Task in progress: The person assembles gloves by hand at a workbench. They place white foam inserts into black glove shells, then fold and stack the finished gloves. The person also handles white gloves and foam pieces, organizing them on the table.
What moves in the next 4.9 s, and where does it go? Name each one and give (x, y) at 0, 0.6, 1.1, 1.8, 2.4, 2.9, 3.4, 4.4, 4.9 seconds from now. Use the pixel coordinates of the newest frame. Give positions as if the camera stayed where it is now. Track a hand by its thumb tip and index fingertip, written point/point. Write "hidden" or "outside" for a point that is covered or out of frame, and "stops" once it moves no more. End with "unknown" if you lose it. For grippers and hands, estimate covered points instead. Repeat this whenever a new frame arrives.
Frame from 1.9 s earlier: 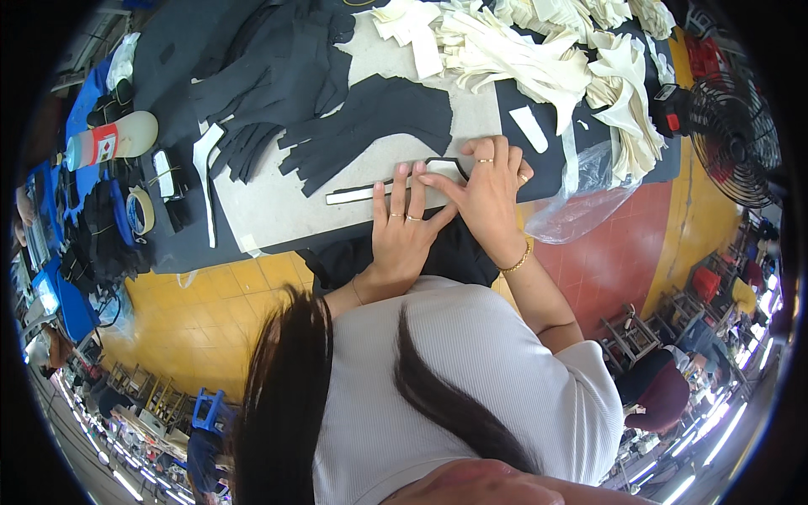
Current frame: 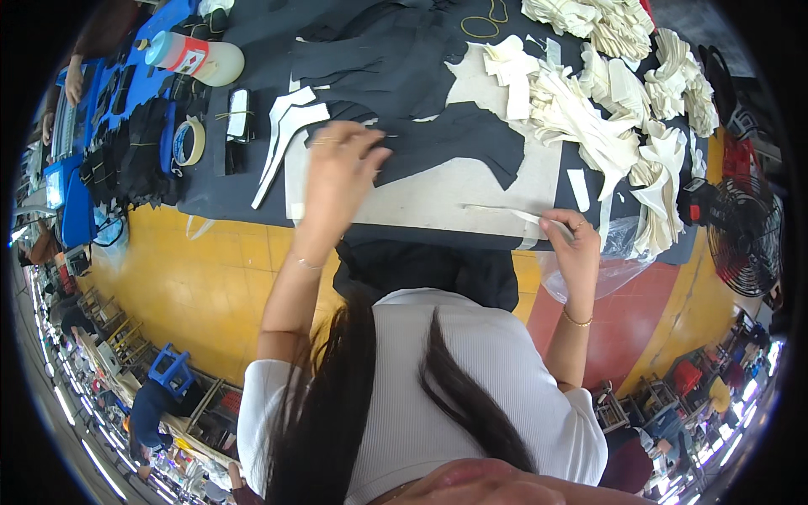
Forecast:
white Y-shaped insert: (533, 220) (550, 226) (580, 208) (427, 194) (427, 192) (478, 195) (485, 194) (493, 191) (494, 192)
black Y-shaped fabric piece: hidden (460, 145) (479, 188) stops
left hand: (368, 150)/(360, 132) (458, 163)/(457, 156) (469, 206)/(473, 186) (426, 246)/(426, 217) (424, 245)/(425, 217) (427, 242)/(434, 211) (441, 245)/(441, 199) (484, 251)/(492, 198) (479, 248)/(492, 198)
right hand: (545, 224)/(549, 213) (547, 224)/(547, 219) (570, 218)/(568, 213) (437, 193)/(444, 198) (440, 189)/(451, 199) (490, 198)/(492, 196) (510, 199)/(517, 207) (506, 202)/(516, 212) (518, 208)/(522, 222)

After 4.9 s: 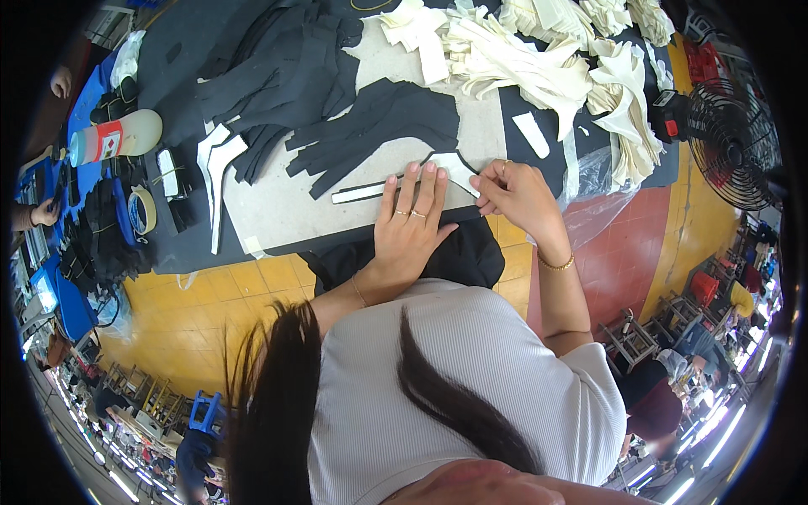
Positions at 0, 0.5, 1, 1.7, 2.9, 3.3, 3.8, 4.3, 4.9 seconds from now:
white Y-shaped insert: (442, 168) (441, 167) (444, 166) (435, 165) (256, 150) (216, 156) stops
black Y-shaped fabric piece: (437, 162) (437, 162) (437, 162) (431, 158) (258, 152) (219, 161) stops
glossy white Y-shaped insert: hidden hidden hidden hidden (485, 162) (461, 161) (526, 166) (423, 183) (359, 200)
black Y-shaped fabric piece: hidden hidden hidden hidden hidden (381, 123) (438, 161) (411, 172) (418, 168)
left hand: (447, 227)/(443, 174) (453, 217)/(464, 168) (453, 222)/(487, 186) (448, 222)/(443, 174) (257, 191)/(240, 179) (376, 147)/(365, 128) (425, 180)/(418, 173) (399, 218)/(391, 189) (377, 249)/(360, 226)
right hand: (473, 177)/(482, 190) (472, 183)/(490, 186) (480, 185)/(491, 162) (454, 174)/(461, 170) (513, 174)/(516, 165) (480, 171)/(486, 164) (519, 174)/(518, 168) (433, 189)/(435, 192) (366, 201)/(380, 202)

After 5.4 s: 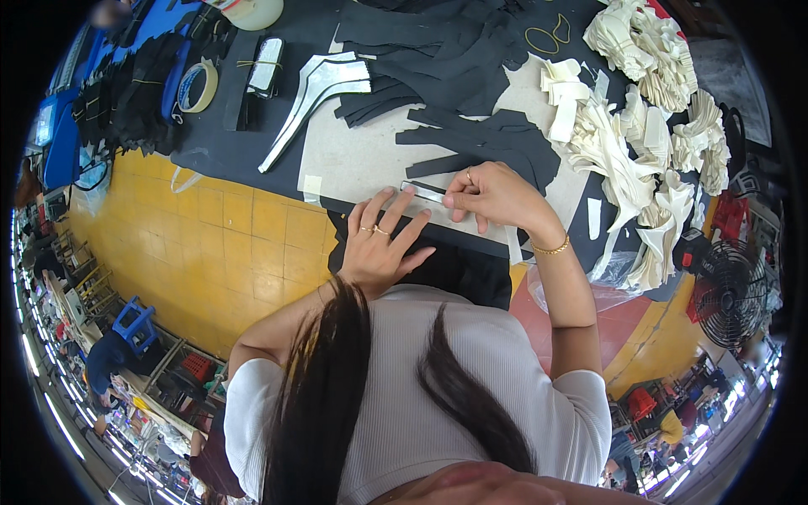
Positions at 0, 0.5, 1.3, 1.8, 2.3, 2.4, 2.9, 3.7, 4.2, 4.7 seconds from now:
glossy white Y-shaped insert: (437, 197) (491, 210) (495, 203) (498, 203) (500, 200) (505, 203) (504, 206) (491, 232) (333, 126) (368, 103)
black Y-shaped fabric piece: (434, 191) (434, 191) (434, 191) (434, 191) (434, 191) (434, 191) (502, 199) (491, 228) (320, 125) (368, 109)
left hand: (428, 247)/(423, 213) (437, 244)/(426, 192) (430, 239)/(443, 202) (427, 237)/(443, 202) (482, 253)/(502, 216) (484, 250)/(504, 215) (483, 249)/(516, 231) (465, 244)/(501, 238) (298, 140)/(312, 100) (488, 166)/(499, 125)
right hand: (448, 200)/(452, 207) (508, 216)/(511, 213) (511, 210)/(524, 201) (516, 210)/(528, 205) (513, 211)/(525, 201) (518, 218)/(530, 208) (525, 234)/(539, 223) (563, 204)/(576, 204) (640, 205)/(650, 201) (602, 160)/(608, 159)

